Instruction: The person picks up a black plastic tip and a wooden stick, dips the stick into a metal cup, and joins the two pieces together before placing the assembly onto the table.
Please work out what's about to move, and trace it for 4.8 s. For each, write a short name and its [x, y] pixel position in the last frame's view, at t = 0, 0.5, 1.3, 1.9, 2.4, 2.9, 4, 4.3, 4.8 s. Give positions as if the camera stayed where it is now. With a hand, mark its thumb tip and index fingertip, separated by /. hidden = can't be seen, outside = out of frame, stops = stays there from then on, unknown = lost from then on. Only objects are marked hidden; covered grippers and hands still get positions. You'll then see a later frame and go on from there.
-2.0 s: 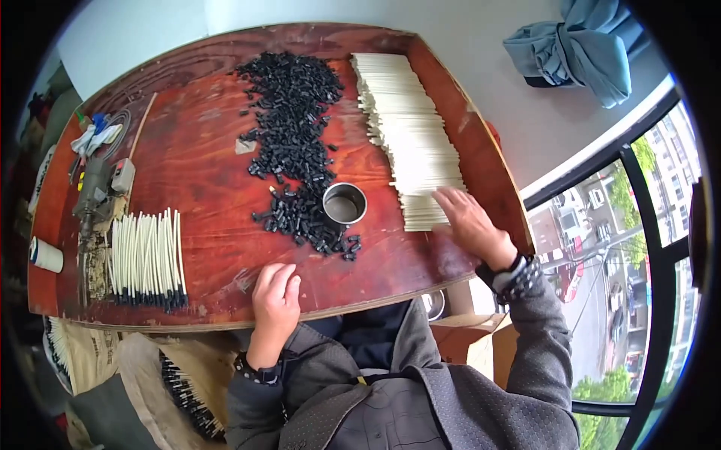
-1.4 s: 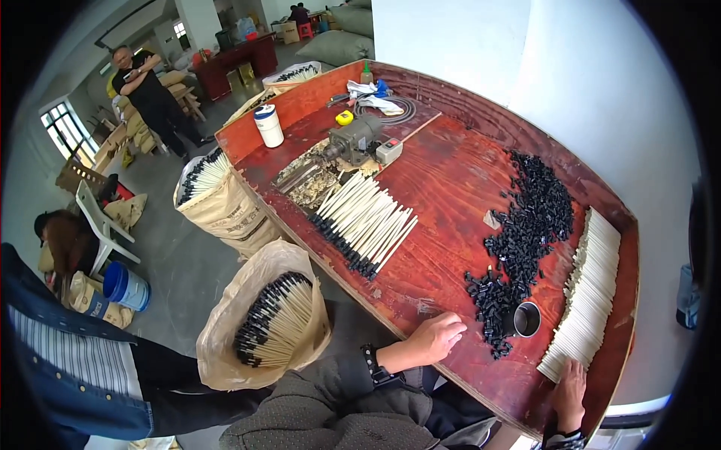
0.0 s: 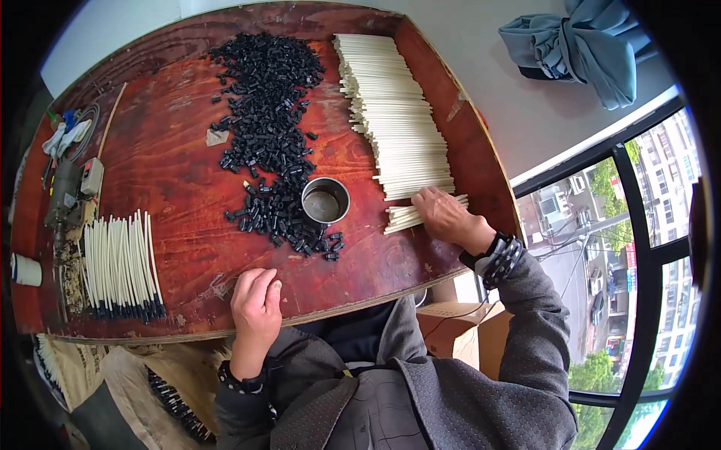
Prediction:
bundle of wooden sticks: [426, 213] [424, 214] [408, 203] [405, 201] [426, 183] [462, 172] [427, 182] [437, 187] [409, 187]
left hand: [275, 284]/[271, 272] [302, 284]/[300, 270] [318, 268]/[323, 251] [302, 267]/[302, 258] [304, 276]/[304, 266] [335, 285]/[330, 255] [380, 244]/[373, 221] [248, 244]/[248, 224] [306, 273]/[307, 262]
right hand: [427, 211]/[423, 207] [427, 210]/[423, 201] [391, 198]/[391, 195] [382, 192]/[385, 192] [391, 182]/[394, 185] [445, 130]/[435, 130] [429, 119]/[420, 119] [438, 143]/[434, 146] [380, 174]/[381, 170]

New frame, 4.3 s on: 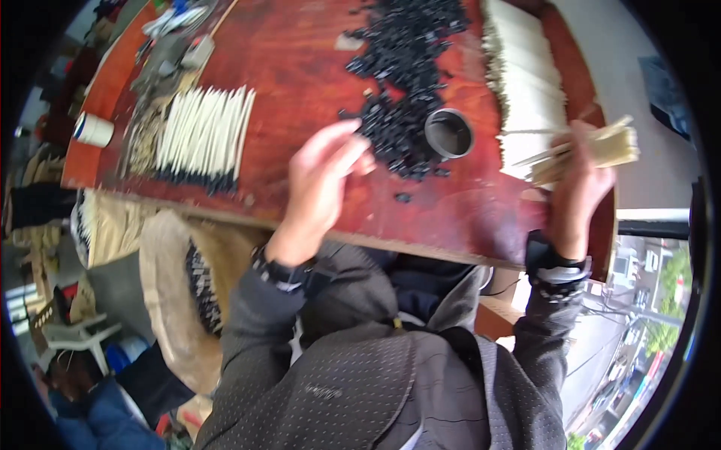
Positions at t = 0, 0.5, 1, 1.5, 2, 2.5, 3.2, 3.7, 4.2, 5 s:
bundle of wooden sticks: [580, 154] [546, 146] [490, 124] [542, 151] [527, 158] [512, 156] [516, 145] [522, 158] [486, 123] [499, 156]
wooden stick: hidden [498, 142] [473, 127] [491, 144] [476, 152] [457, 144] hidden hidden hidden hidden
black plastic tip: [402, 198] [407, 194] [401, 190] [402, 175] [413, 175] [392, 167] hidden hidden hidden hidden
wooden stick: hidden hidden hidden hidden hidden hidden hidden [505, 158] [486, 121] [458, 156]
black plastic tip: hidden hidden hidden hidden hidden hidden hidden hidden [388, 162] [402, 181]
left hand: [355, 144]/[359, 127] [399, 200]/[405, 189] [396, 200]/[401, 190] [396, 184]/[401, 168] [397, 175]/[402, 164] [379, 167]/[377, 162] [318, 166]/[320, 149] [398, 184]/[401, 173] [386, 182]/[390, 172] [405, 184]/[403, 177]
right hand: [573, 126]/[568, 129] [513, 129]/[514, 127] [480, 119]/[487, 115] [514, 125]/[510, 130] [497, 134]/[497, 134] [491, 135]/[491, 133] [497, 138]/[504, 137] [506, 147]/[512, 146] [484, 121]/[490, 121] [472, 143]/[472, 143]

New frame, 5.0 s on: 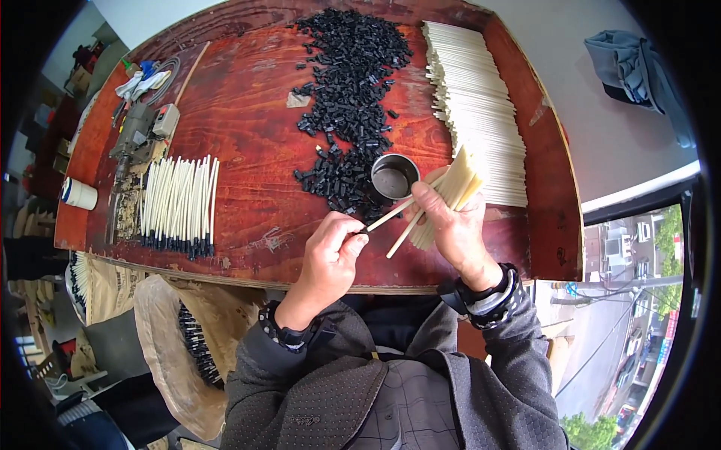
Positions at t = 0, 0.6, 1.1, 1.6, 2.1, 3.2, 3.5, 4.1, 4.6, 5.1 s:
bundle of wooden sticks: [448, 193] [479, 180] [477, 188] [431, 162] [467, 175] [465, 183] [462, 189] [474, 188] [461, 166] [467, 185]
wooden stick: [410, 200] [167, 199] hidden hidden hidden hidden hidden hidden hidden hidden
black plastic tip: [363, 231] [162, 233] hidden hidden hidden hidden hidden hidden hidden hidden
wooden stick: hidden [453, 189] [447, 200] [436, 157] [426, 189] [168, 195] hidden hidden hidden hidden
black plastic tip: hidden hidden hidden [335, 217] [364, 225] [168, 231] hidden hidden hidden hidden
wooden stick: hidden hidden hidden hidden hidden hidden hidden [457, 189] [433, 171] [422, 193]
black plastic tip: hidden hidden hidden hidden hidden hidden hidden [357, 219] [353, 219] [372, 229]
left hand: [366, 233]/[363, 227] [171, 232]/[168, 229] [338, 217]/[342, 207] [332, 221]/[332, 213] [362, 231]/[360, 226] [175, 229]/[170, 223] [337, 225]/[341, 212] [355, 224]/[356, 214] [354, 223]/[353, 215] [372, 234]/[371, 226]
right hand: [420, 187]/[422, 186] [458, 165]/[457, 169] [447, 180]/[451, 183] [426, 159]/[438, 152] [437, 160]/[437, 167] [446, 170]/[446, 171] [445, 181]/[445, 177] [455, 180]/[458, 181] [433, 159]/[440, 163] [435, 168]/[437, 169]

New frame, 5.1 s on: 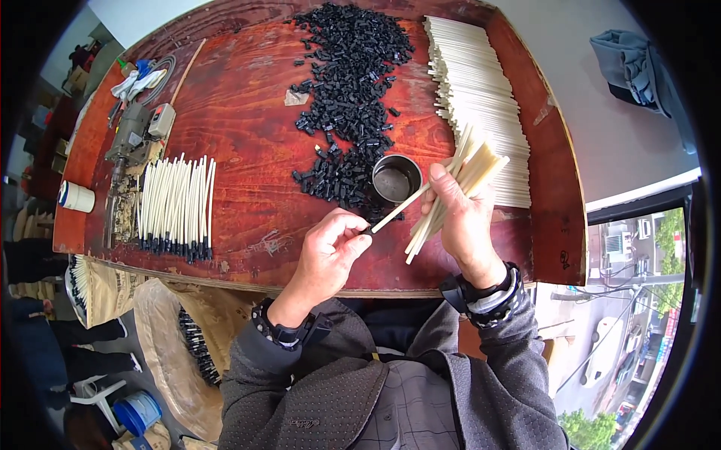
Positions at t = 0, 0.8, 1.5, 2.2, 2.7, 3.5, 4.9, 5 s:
bundle of wooden sticks: [464, 186] [471, 190] [472, 188] [476, 190] [478, 164] [476, 175] [472, 184] [469, 182]
wooden stick: [417, 195] [240, 164] hidden hidden hidden hidden hidden hidden
black plastic tip: [366, 232] [219, 222] hidden hidden hidden hidden hidden hidden
wooden stick: hidden hidden hidden [455, 193] [453, 163] [423, 187] [135, 204] [138, 207]
black plastic tip: hidden hidden hidden hidden [352, 231] [363, 222] [138, 232] [140, 238]
left hand: [367, 237]/[365, 229] [222, 229]/[217, 224] [347, 234]/[354, 220] [367, 243]/[371, 234] [352, 235]/[355, 223] [354, 225]/[359, 216] [148, 232]/[144, 232] [139, 240]/[135, 239]
right hand: [430, 169]/[433, 170] [457, 169]/[454, 170] [455, 175]/[451, 173] [453, 183]/[457, 188] [448, 152]/[453, 159] [454, 153]/[453, 157] stops

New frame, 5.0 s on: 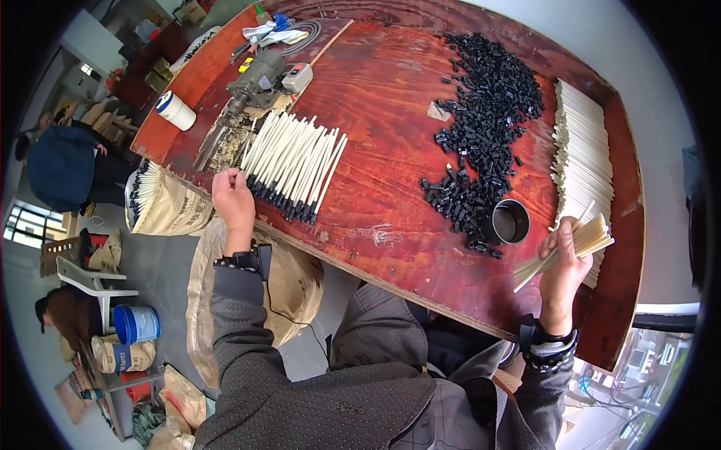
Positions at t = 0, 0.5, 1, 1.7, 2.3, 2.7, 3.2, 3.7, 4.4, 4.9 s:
bundle of wooden sticks: [567, 247] [581, 261] [590, 276] [586, 269] [586, 269] [575, 269] [573, 266] [565, 260] [551, 217] [573, 263]
handful of black plastic tips: hidden [485, 157] [485, 157] [485, 169] [456, 197] [451, 216] stops
wooden stick: hidden hidden hidden hidden hidden hidden hidden hidden [539, 217] [530, 253]
black plastic tip: hidden hidden hidden hidden hidden hidden hidden hidden [409, 257] [461, 259]
left hand: [238, 174]/[235, 171] [434, 216]/[432, 189] [508, 239]/[507, 194] [504, 179]/[512, 170] [471, 198]/[483, 193] [466, 215]/[477, 201] [408, 235]/[412, 220] [410, 258]/[419, 255] [405, 258]/[412, 252] [458, 266]/[465, 256]
right hand: [567, 221]/[561, 224] [571, 240]/[567, 241] [583, 255]/[574, 257] [588, 247]/[581, 253] [590, 246]/[583, 250] [571, 249]/[566, 250] [568, 249]/[567, 250] [555, 248]/[557, 250] [546, 210]/[549, 213] [563, 235]/[557, 237]

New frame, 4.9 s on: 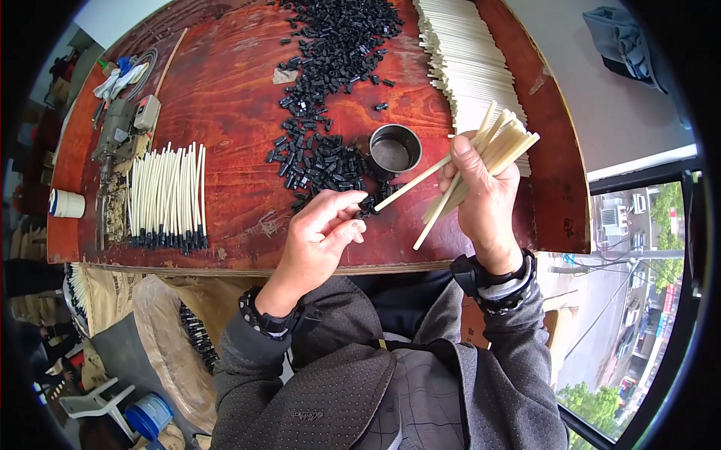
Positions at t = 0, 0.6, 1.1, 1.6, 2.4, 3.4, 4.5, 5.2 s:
bundle of wooden sticks: [484, 163] [486, 170] [471, 184] [471, 172] [465, 177] [503, 145] [487, 181] [478, 166]
wooden stick: [426, 174] [427, 177] [425, 179] [131, 192] hidden hidden hidden hidden
black plastic tip: [356, 214] [363, 207] [361, 209] [134, 222] hidden hidden hidden hidden
wooden stick: hidden hidden hidden hidden hidden [471, 141] [435, 176] [130, 198]
black plastic tip: hidden hidden hidden hidden hidden hidden [367, 205] [131, 232]
left hand: [357, 222]/[358, 209] [353, 207]/[359, 194] [357, 212]/[358, 202] [138, 222]/[136, 221] [302, 223]/[300, 211] [293, 229]/[293, 217] [355, 203]/[361, 202] [137, 231]/[133, 230]
right hand: [457, 139]/[451, 143] [464, 144]/[459, 146] [447, 161]/[443, 161] [465, 140]/[458, 151] [446, 162]/[446, 162] [462, 131]/[465, 131] [451, 152]/[444, 153] [464, 139]/[464, 140]

